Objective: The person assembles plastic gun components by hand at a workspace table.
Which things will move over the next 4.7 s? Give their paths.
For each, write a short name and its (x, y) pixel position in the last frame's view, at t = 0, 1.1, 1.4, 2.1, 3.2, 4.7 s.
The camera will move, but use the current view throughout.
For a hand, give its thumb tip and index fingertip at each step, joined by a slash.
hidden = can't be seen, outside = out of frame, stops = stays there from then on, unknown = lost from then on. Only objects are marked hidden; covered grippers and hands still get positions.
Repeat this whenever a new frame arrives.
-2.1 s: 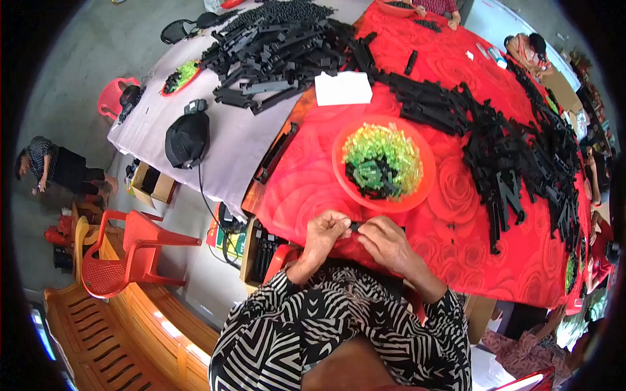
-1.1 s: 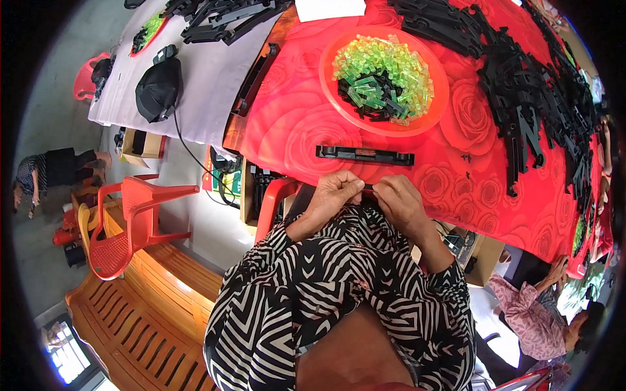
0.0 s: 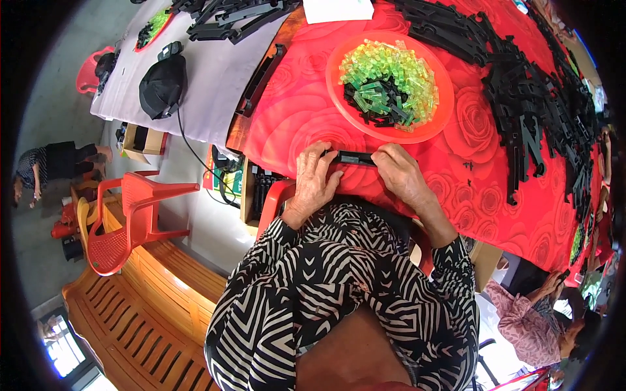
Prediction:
long black plastic gun part: (359, 158) (367, 159) (368, 160) (368, 160) (375, 163) (369, 162)
left hand: (337, 173)/(334, 152) (352, 175)/(358, 159) (348, 173)/(357, 159) (344, 173)/(358, 159) (346, 170)/(361, 159) (352, 159)/(348, 150)
right hand: (381, 165)/(376, 158) (380, 168)/(380, 163) (381, 168)/(381, 164) (378, 170)/(375, 161) (392, 173)/(399, 157) (378, 178)/(371, 162)

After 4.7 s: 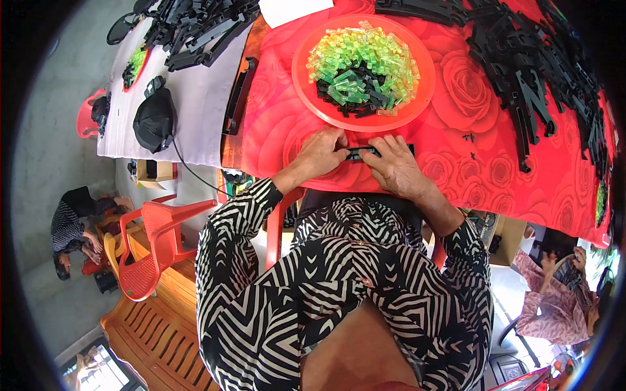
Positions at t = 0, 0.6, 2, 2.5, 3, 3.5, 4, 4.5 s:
small black plastic insert: (356, 152) (356, 153) (356, 150) (365, 150) (369, 149) (369, 148) hidden hidden
left hand: (345, 154)/(340, 145) (345, 152)/(340, 144) (350, 150)/(342, 147) (351, 151)/(344, 148) (363, 152)/(351, 148) (362, 148)/(358, 146) (367, 155)/(359, 152) (369, 157)/(360, 156)
right hand: (375, 168)/(364, 153) (370, 169)/(363, 155) (370, 165)/(361, 155) (392, 164)/(390, 154) (385, 162)/(387, 156) (386, 159)/(384, 151) (388, 153)/(388, 144) (381, 155)/(387, 151)

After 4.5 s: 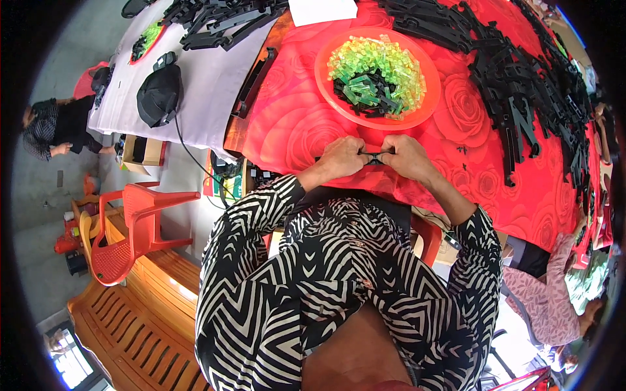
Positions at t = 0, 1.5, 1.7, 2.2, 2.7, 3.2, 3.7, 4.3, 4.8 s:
long black plastic gun part: (369, 159) (365, 168) (368, 167) (362, 168) (361, 169) (362, 170) (361, 171) (359, 172) (360, 176)
left hand: (369, 159)/(360, 158) (372, 168)/(364, 168) (372, 169)/(363, 168) (368, 170)/(359, 166) (368, 172)/(360, 165) (362, 168)/(358, 168) (363, 169)/(359, 168) (365, 175)/(355, 171) (363, 179)/(355, 172)
right hand: (380, 158)/(386, 156) (381, 162)/(389, 163) (380, 163)/(389, 164) (373, 167)/(384, 164) (379, 172)/(384, 160) (375, 170)/(381, 169) (378, 171)/(380, 165) (378, 175)/(382, 167) (377, 179)/(382, 172)

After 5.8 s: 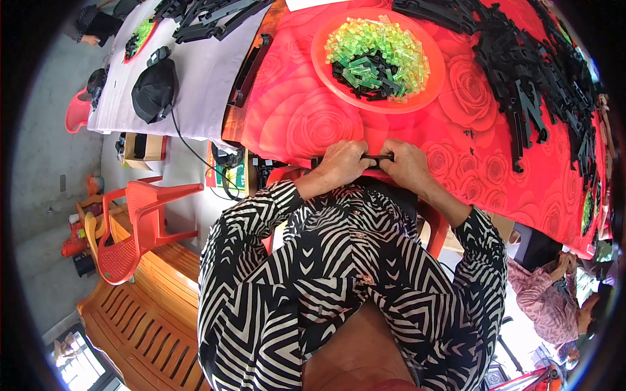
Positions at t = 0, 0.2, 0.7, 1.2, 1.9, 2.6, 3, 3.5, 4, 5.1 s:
long black plastic gun part: (367, 160) (368, 159) (366, 160) (368, 160) (372, 163) (374, 160) (375, 160) (376, 160) (375, 160) (373, 141)
left hand: (371, 162)/(361, 156) (372, 162)/(362, 156) (374, 165)/(361, 160) (365, 161)/(362, 159) (371, 165)/(364, 166) (375, 160)/(365, 160) (378, 163)/(364, 165) (379, 163)/(365, 162) (378, 163)/(364, 160) (365, 147)/(363, 138)
right hand: (385, 162)/(385, 154) (385, 162)/(387, 156) (386, 163)/(385, 157) (387, 160)/(387, 156) (391, 164)/(390, 157) (389, 162)/(391, 159) (386, 161)/(390, 161) (385, 162)/(390, 163) (385, 162)/(390, 161) (380, 148)/(388, 138)

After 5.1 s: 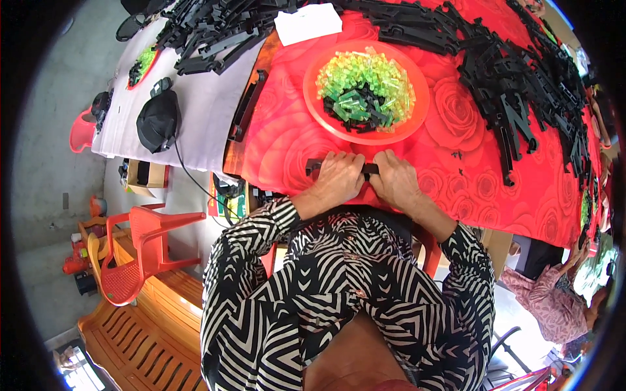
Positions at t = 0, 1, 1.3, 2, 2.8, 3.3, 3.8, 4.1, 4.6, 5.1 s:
long black plastic gun part: (365, 169) (362, 171) (362, 171) (362, 174) (357, 181) stops
left hand: (358, 176)/(355, 167) (356, 175)/(360, 162) (356, 176)/(359, 165) (355, 178)/(354, 169) (347, 194)/(348, 181) (349, 197)/(350, 180) (350, 196)/(352, 182) (352, 196)/(352, 187) (354, 197)/(354, 189) (349, 195)/(349, 189)
right hand: (372, 175)/(379, 165) (366, 180)/(371, 170) (366, 181)/(371, 172) (372, 181)/(372, 166) (367, 191)/(366, 181) stops

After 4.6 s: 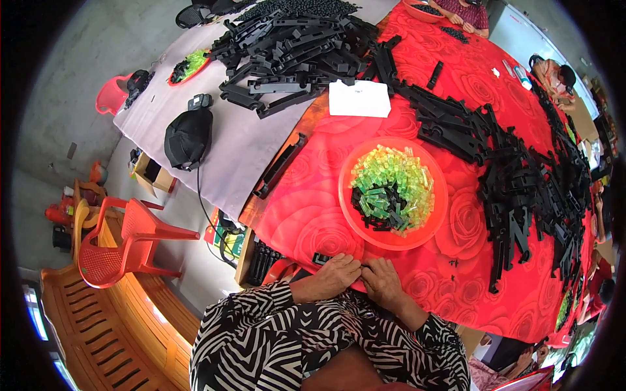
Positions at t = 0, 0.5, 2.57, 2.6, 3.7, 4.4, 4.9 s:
long black plastic gun part: (360, 268) (358, 268) (360, 267) (358, 266) (296, 173) (288, 175) (288, 175)
left hand: (351, 280)/(354, 273) (348, 278)/(350, 272) (331, 267)/(354, 261) (330, 267)/(352, 261) (280, 194)/(277, 190) (316, 212)/(310, 207) (343, 231)/(333, 233)
right hand: (365, 279)/(363, 272) (365, 277)/(363, 270) (366, 282)/(368, 267) (365, 281)/(368, 266) (372, 274)/(372, 264) (378, 272)/(381, 263) (462, 239)/(471, 233)

